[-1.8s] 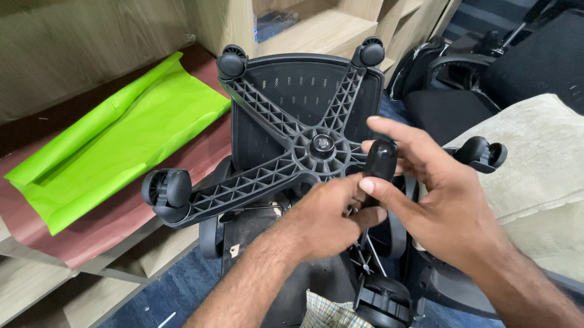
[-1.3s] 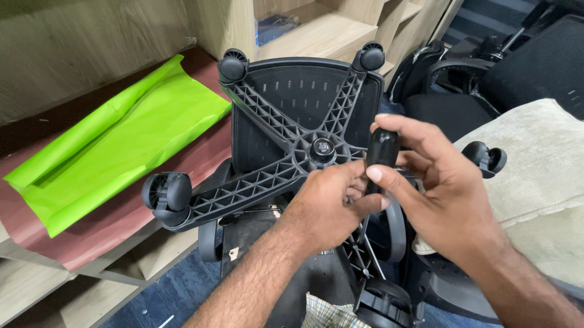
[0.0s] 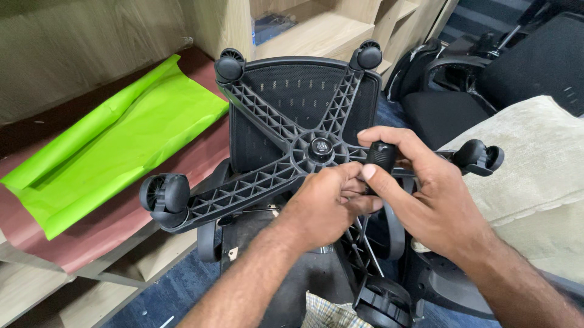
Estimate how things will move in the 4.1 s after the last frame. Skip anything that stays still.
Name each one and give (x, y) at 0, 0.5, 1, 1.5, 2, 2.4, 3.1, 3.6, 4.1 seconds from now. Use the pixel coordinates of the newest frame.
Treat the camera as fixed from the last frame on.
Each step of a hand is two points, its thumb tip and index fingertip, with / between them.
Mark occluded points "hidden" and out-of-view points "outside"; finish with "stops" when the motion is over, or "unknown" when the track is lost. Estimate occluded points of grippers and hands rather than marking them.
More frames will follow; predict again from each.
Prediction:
left hand: (383, 204)/(381, 189) (383, 212)/(372, 192) (376, 209)/(378, 183) (373, 210)/(374, 196) (382, 211)/(382, 187) (373, 214)/(370, 184) (374, 213)/(376, 192) (381, 209)/(386, 179) (380, 205)/(381, 182)
right hand: (370, 173)/(366, 138) (368, 173)/(365, 132) (379, 168)/(369, 130) (372, 177)/(364, 132) (369, 183)/(364, 131) (368, 180)/(366, 128) (361, 185)/(367, 136) (374, 182)/(367, 130) (371, 178)/(380, 119)

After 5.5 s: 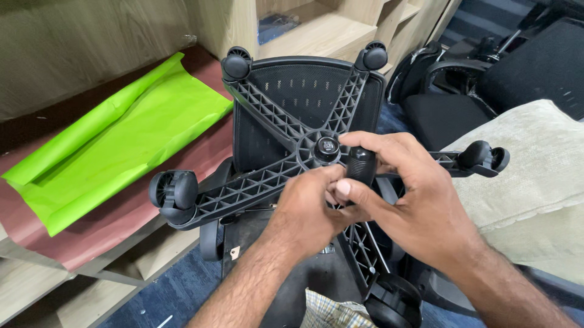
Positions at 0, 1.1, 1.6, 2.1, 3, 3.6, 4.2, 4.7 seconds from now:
black-handled screwdriver: (360, 175) (364, 182) (372, 181) (368, 181) stops
left hand: (364, 214)/(347, 199) (379, 221)/(355, 202) (381, 220)/(362, 193) (380, 221)/(363, 191) (369, 221)/(357, 204) (370, 221)/(350, 199) (373, 218)/(362, 189) (376, 221)/(367, 195)
right hand: (342, 189)/(344, 141) (347, 193)/(348, 150) (357, 186)/(352, 145) (354, 188)/(348, 146) (357, 190)/(353, 146) (356, 196)/(352, 146) stops

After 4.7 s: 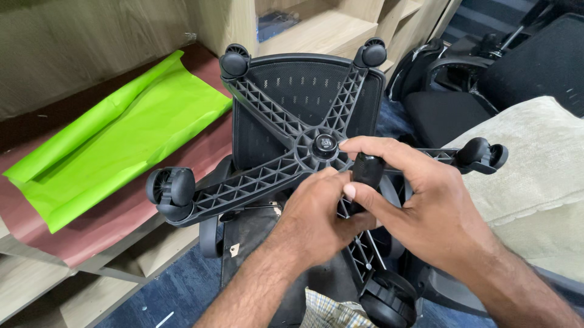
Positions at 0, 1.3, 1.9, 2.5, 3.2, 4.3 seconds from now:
black-handled screwdriver: (365, 179) (369, 175) (375, 150) (362, 161) (360, 162) (368, 162)
left hand: (375, 219)/(366, 193) (364, 214)/(355, 202) (384, 186)/(358, 180) (360, 205)/(338, 196) (371, 203)/(360, 179) (376, 198)/(362, 172)
right hand: (351, 191)/(349, 145) (358, 187)/(357, 135) (368, 165)/(375, 109) (351, 172)/(354, 126) (344, 170)/(348, 133) (360, 166)/(352, 131)

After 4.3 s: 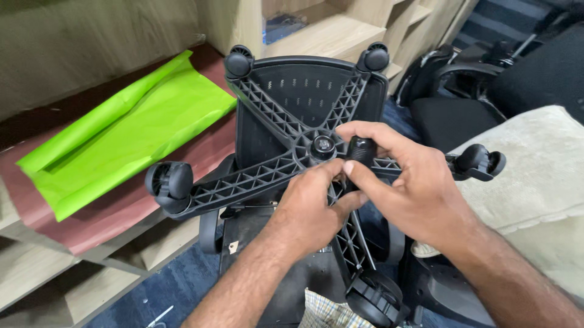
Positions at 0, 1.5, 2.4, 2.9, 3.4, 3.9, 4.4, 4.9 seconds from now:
black-handled screwdriver: (359, 161) (356, 166) (357, 165) (368, 162) (369, 162) (360, 171) (346, 171) (349, 166)
left hand: (366, 197)/(354, 171) (359, 200)/(348, 179) (351, 201)/(356, 189) (362, 202)/(356, 190) (368, 206)/(361, 178) (361, 204)/(353, 182) (352, 203)/(344, 176) (356, 204)/(339, 183)
right hand: (350, 165)/(344, 130) (341, 169)/(346, 129) (356, 165)/(355, 122) (364, 169)/(362, 122) (362, 168)/(354, 122) (346, 180)/(343, 136) (335, 179)/(340, 136) (332, 176)/(338, 124)

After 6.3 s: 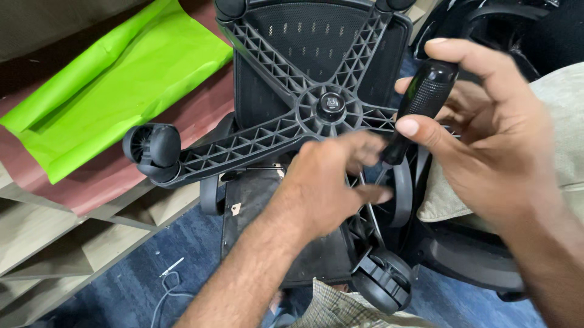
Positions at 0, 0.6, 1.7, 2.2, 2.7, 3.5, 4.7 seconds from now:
black-handled screwdriver: (415, 114) (397, 113) (369, 127) (373, 127) (374, 124) (381, 116) (370, 118)
left hand: (387, 197)/(380, 147) (349, 201)/(352, 187) (348, 192)/(349, 165) (347, 191)/(347, 155) (350, 191)/(348, 173) (377, 137)/(371, 98) (374, 156)/(366, 126)
right hand: (403, 123)/(431, 48) (386, 125)/(410, 50) (362, 136)/(363, 81) (374, 129)/(369, 83) (360, 130)/(363, 82) (368, 120)/(372, 71) (370, 122)/(366, 67)

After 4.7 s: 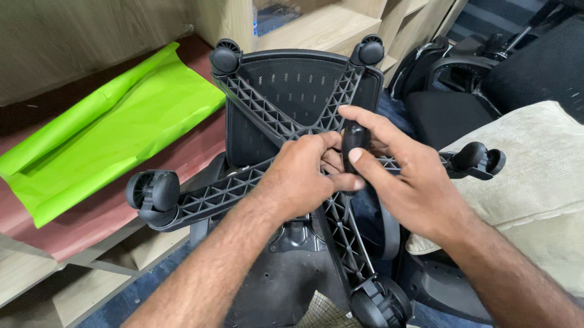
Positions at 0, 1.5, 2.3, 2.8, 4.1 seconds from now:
black-handled screwdriver: (353, 153) (348, 129) (325, 148) (337, 145) (342, 143)
left hand: (359, 185)/(351, 160) (356, 170)/(338, 161) (334, 178)/(326, 163) (341, 181)/(320, 170) (342, 182)/(349, 144)
right hand: (353, 156)/(347, 113) (340, 139)/(336, 83) (313, 155)/(309, 119) (319, 151)/(319, 117) (332, 147)/(334, 103)

